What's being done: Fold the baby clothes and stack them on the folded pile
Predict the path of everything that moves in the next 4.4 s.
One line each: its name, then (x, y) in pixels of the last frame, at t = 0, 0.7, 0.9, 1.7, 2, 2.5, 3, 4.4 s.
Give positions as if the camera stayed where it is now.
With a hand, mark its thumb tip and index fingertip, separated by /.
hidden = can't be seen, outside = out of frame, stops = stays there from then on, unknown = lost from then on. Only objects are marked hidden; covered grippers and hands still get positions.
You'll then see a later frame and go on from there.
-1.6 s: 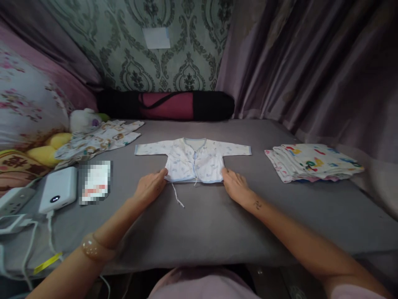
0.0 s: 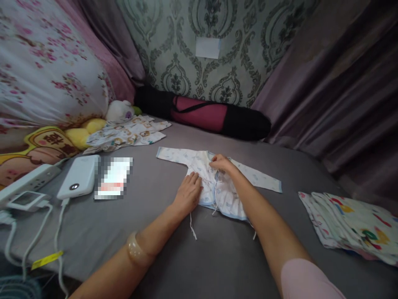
left hand: (201, 187)/(203, 180) (206, 189)/(200, 174) (207, 192)/(199, 174) (216, 179)/(216, 176) (219, 179)/(217, 178) (212, 177)/(213, 171) (214, 176)/(213, 171) (221, 177)/(225, 169)
right hand: (212, 166)/(212, 164) (216, 161)/(215, 160) (216, 162)/(215, 162) (225, 167)/(219, 168) (226, 170)/(221, 170) (225, 166)/(220, 163) (229, 168)/(222, 161) (218, 260)/(206, 238)

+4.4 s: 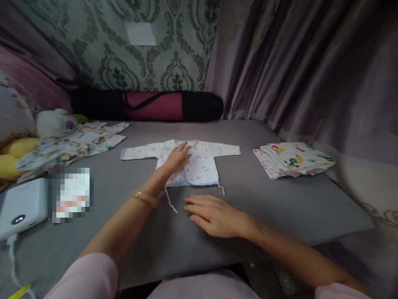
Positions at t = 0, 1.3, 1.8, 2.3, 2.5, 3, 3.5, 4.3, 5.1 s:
left hand: (189, 157)/(192, 150) (185, 180)/(183, 178) (186, 184)/(185, 181) (158, 174)/(158, 175) (157, 177)/(155, 176) (157, 180)/(158, 172) (158, 177)/(161, 171) (142, 172)/(146, 168) (148, 173)/(153, 169)
right hand: (194, 216)/(182, 206) (187, 170)/(186, 169) (186, 173)/(181, 172) (184, 167)/(179, 166) (172, 165)/(170, 157) unknown

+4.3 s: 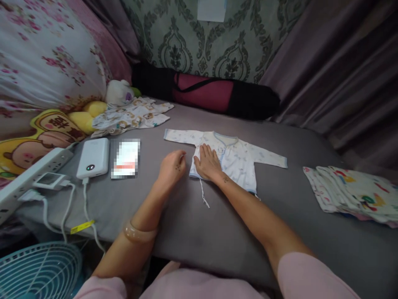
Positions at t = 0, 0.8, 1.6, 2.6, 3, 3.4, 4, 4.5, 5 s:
left hand: (184, 157)/(187, 154) (189, 161)/(193, 158) (198, 189)/(207, 193) (167, 160)/(167, 160) (166, 146)/(163, 144) (211, 138)/(209, 134) (208, 164)/(206, 155) (225, 182)/(227, 173) (224, 183)/(227, 175)
right hand: (196, 156)/(201, 146) (206, 156)/(210, 143) (238, 160)/(245, 151) unknown

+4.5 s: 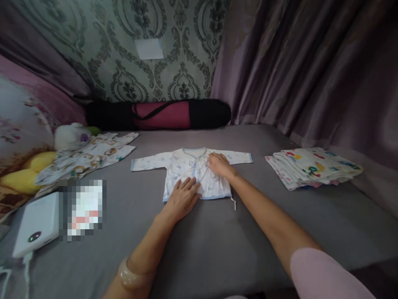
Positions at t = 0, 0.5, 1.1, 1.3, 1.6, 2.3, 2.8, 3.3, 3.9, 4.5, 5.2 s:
left hand: (200, 196)/(201, 186) (199, 197)/(201, 187) (158, 185)/(161, 186) (167, 189)/(164, 189) (168, 192)/(165, 190) (168, 193)/(165, 189) (186, 192)/(191, 190) (197, 195)/(197, 193) (194, 195)/(198, 196) (199, 195)/(200, 184) (198, 196)/(198, 184)
right hand: (210, 160)/(208, 160) (199, 156)/(205, 150) (189, 163)/(196, 154) (179, 175)/(185, 163) (180, 177)/(183, 166) (229, 201)/(231, 204) (198, 195)/(197, 192) (203, 185)/(198, 183) (200, 189)/(193, 186) (209, 182)/(210, 170) (198, 173)/(198, 165)

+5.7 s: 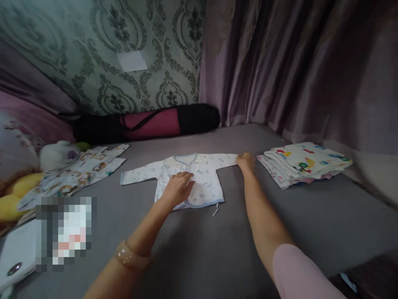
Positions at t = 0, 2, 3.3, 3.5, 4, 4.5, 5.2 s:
left hand: (193, 182)/(195, 177) (185, 165)/(183, 155) (163, 194)/(162, 185) (156, 190)/(157, 185) (122, 185)/(123, 183) unknown

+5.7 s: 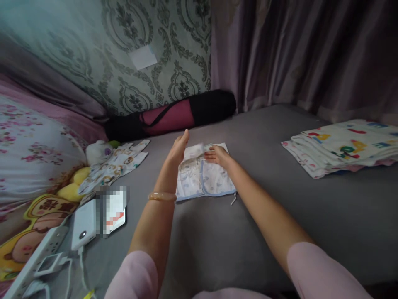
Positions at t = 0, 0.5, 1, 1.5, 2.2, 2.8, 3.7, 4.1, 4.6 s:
left hand: (186, 132)/(188, 138) (182, 167)/(182, 158) (181, 170)/(182, 160) (182, 170)/(178, 160) (189, 171)/(187, 163) (189, 171)/(183, 161) (174, 206)/(182, 194) (176, 201)/(186, 195) (176, 178)/(180, 175)
right hand: (212, 147)/(207, 148) (202, 150)/(203, 146) (202, 154)/(201, 154) (176, 159)/(177, 153) (193, 153)/(196, 147) (218, 151)/(215, 146) (245, 190)/(233, 190) (244, 187)/(232, 186) (235, 163)/(228, 163)

